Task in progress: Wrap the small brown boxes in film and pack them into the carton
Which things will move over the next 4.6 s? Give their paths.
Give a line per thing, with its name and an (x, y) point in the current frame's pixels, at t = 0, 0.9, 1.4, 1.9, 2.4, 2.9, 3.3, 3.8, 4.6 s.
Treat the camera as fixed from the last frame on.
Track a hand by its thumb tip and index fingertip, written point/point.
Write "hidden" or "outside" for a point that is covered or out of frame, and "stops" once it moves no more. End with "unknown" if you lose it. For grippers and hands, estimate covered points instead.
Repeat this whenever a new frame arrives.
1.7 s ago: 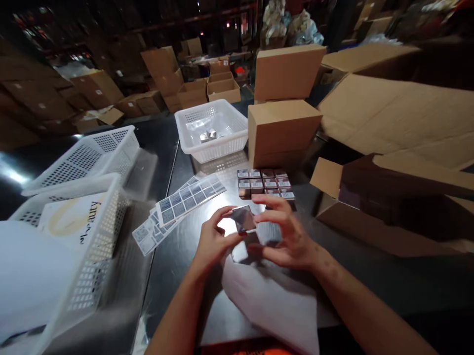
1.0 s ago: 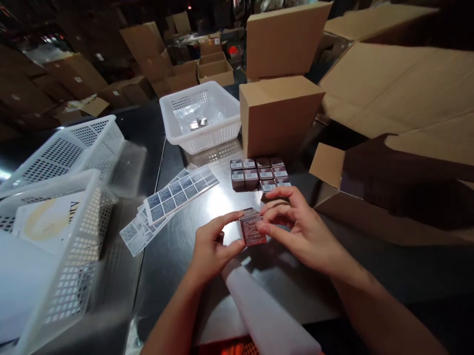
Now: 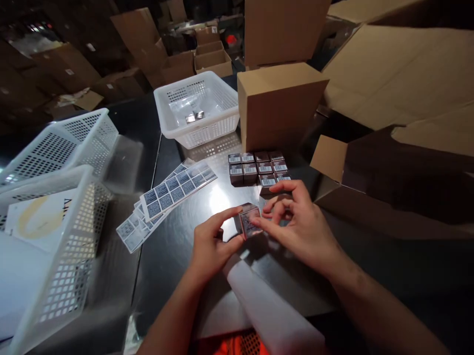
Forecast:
small brown box: (248, 221) (207, 197) (209, 198) (216, 195) (239, 217) (248, 225) (249, 226) (248, 227) (244, 231)
white backing sheet: (268, 308) (262, 245) (269, 245) (241, 254) (276, 300) stops
dark square label: (251, 221) (207, 194) (210, 195) (216, 193) hidden hidden hidden hidden hidden
dark square label: hidden hidden hidden (214, 282) (270, 225) (256, 230) (256, 230) (254, 231) (245, 242)
left hand: (243, 233)/(240, 211) (214, 204)/(199, 197) (217, 204)/(202, 199) (222, 206)/(207, 190) (241, 231)/(229, 204) (247, 236)/(237, 211) (247, 235)/(238, 210) (248, 236)/(240, 213) (237, 229)/(239, 216)
right hand: (255, 214)/(270, 190) (225, 245)/(220, 254) (223, 244)/(216, 246) (233, 276)/(228, 276) (269, 212)/(271, 181) (258, 220)/(270, 189) (259, 220)/(271, 191) (256, 225)/(274, 187) (250, 240)/(238, 195)

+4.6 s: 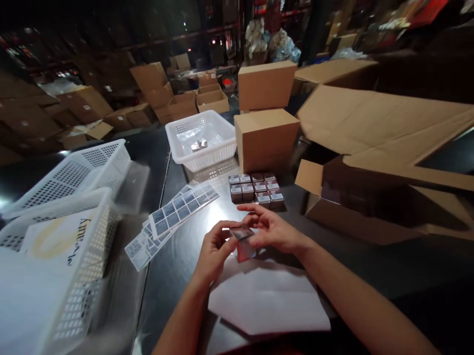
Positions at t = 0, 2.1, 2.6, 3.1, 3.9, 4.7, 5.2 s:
small brown box: (264, 200) (264, 200) (264, 200) (264, 200) (264, 200) (264, 200) (260, 213)
sheet of dark square labels: (183, 207) (180, 211) (187, 213) (217, 241) (222, 247) (211, 265) (216, 275)
dark square label: hidden hidden hidden (266, 226) (254, 234) (258, 217) (261, 207)
dark square label: hidden hidden hidden (273, 254) (259, 251) (248, 269) (252, 284)
right hand: (249, 246)/(237, 210) (189, 217)/(186, 208) (208, 225)/(204, 227) (253, 227)/(255, 202) (254, 235)/(252, 225) (258, 234)/(250, 228) (264, 216)/(261, 201)

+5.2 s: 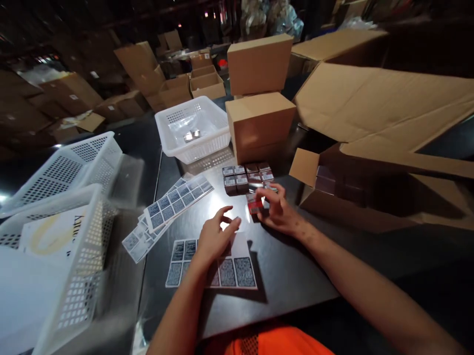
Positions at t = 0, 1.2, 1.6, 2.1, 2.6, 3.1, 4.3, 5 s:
small brown box: (255, 204) (255, 226) (255, 226) (256, 226) (231, 211) (228, 207) (258, 234) (259, 235)
sheet of dark square labels: (211, 264) (225, 255) (225, 255) (225, 255) (225, 255) (220, 258) (235, 271) (235, 271)
dark square label: (255, 198) (260, 226) (259, 225) (259, 227) (232, 210) (229, 206) hidden hidden
dark square label: (245, 272) (257, 262) (257, 262) (257, 262) (257, 262) (248, 246) (264, 233) (265, 235)
left hand: (238, 219)/(234, 208) (246, 234)/(244, 215) (247, 234)/(244, 215) (246, 234)/(244, 215) (237, 221)/(220, 204) (235, 215)/(216, 203) (255, 245)/(247, 222) (256, 244)/(249, 223)
right hand: (258, 207)/(254, 192) (262, 220)/(269, 197) (262, 220)/(269, 200) (260, 222)/(269, 199) (257, 233)/(265, 206) (250, 241)/(243, 239) (271, 226)/(273, 199) (270, 227)/(272, 201)

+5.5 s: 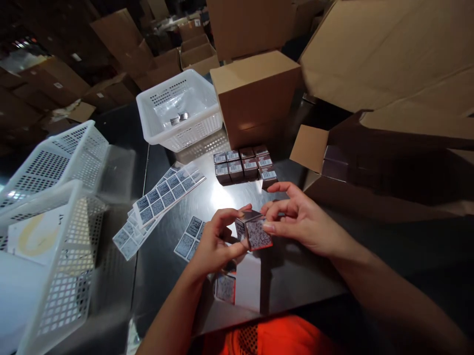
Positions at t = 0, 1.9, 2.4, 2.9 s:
small brown box: (254, 231) (327, 163) hidden hidden
sheet of dark square labels: (226, 273) outside outside outside
left hand: (250, 243)/(241, 219) outside outside outside
right hand: (262, 226)/(268, 193) (325, 150)/(335, 147) (309, 311)/(300, 274) outside/(294, 331)

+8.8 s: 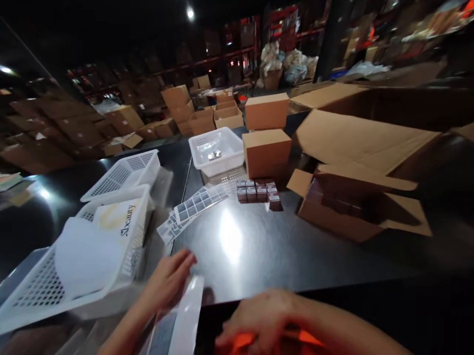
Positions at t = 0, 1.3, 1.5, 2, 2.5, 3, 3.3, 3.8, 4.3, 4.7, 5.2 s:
small brown box: (275, 202) (275, 202) (274, 201) (271, 199) (250, 218) (256, 223) (257, 225) (257, 225) (245, 213) (232, 204) (230, 201)
sheet of dark square labels: (178, 320) (230, 232) (224, 236) (236, 248) (243, 235) (243, 235) (243, 235) (243, 235) (243, 235) (234, 235) (233, 229)
dark square label: hidden (241, 231) (267, 200) (263, 200) (261, 208) (259, 218) (259, 220) (259, 224) (246, 211) (233, 203) (230, 199)
dark square label: hidden (246, 235) (246, 240) (245, 254) (248, 240) (248, 240) (248, 240) (248, 240) (248, 240) (244, 232) (242, 232)
left hand: (197, 255)/(196, 269) (229, 209)/(230, 211) (230, 213)/(228, 213) (249, 218)/(248, 220) (246, 225)/(242, 208) (248, 232)/(249, 214) (250, 232)/(250, 216) (250, 233)/(251, 216) (243, 221)/(237, 207) (235, 212)/(223, 199) (231, 207)/(221, 199)
right hand: (234, 334)/(218, 329) (246, 228)/(242, 228) (264, 203)/(260, 200) (266, 202)/(273, 187) (264, 216)/(268, 209) (262, 214)/(267, 202) (261, 215)/(268, 204) (262, 216)/(270, 204) (261, 210)/(276, 200) (241, 240)/(242, 226) (250, 239)/(247, 241)

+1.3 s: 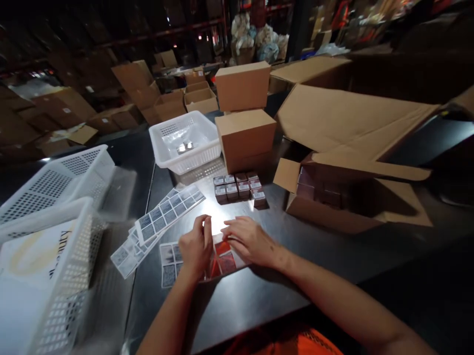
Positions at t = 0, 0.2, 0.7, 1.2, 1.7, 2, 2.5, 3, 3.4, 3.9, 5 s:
small brown box: (259, 199) (258, 199) (254, 198) (231, 227) (240, 234) (241, 236) (242, 237) (225, 221) (208, 214) (204, 208) (235, 231)
sheet of dark square labels: (205, 260) (199, 261) (215, 282) (222, 269) (222, 269) (222, 269) (222, 269) (222, 269) (212, 261) (208, 257) (222, 269)
dark square label: (222, 247) (251, 205) (246, 201) (244, 223) (242, 234) (243, 236) (244, 238) (226, 220) (208, 213) (204, 207) hidden
dark square label: (227, 262) (227, 270) (228, 293) (229, 280) (229, 280) (229, 280) (229, 280) (229, 280) (224, 259) (219, 273) (239, 233)
left hand: (205, 219)/(207, 219) (207, 222)/(206, 221) (230, 228)/(231, 228) (227, 240)/(221, 219) (231, 248)/(230, 223) (233, 248)/(232, 226) (233, 249)/(233, 226) (223, 235)/(214, 216) (211, 225)/(194, 210) (206, 219)/(192, 208) (227, 240)/(230, 219)
right hand: (227, 243)/(222, 245) (247, 209)/(241, 205) (250, 203)/(256, 184) (249, 233)/(254, 226) (246, 229)/(251, 207) (245, 230)/(252, 210) (246, 231)/(255, 211) (245, 221)/(262, 204) (223, 263)/(223, 243) (233, 270)/(229, 273) (243, 227)/(244, 210)

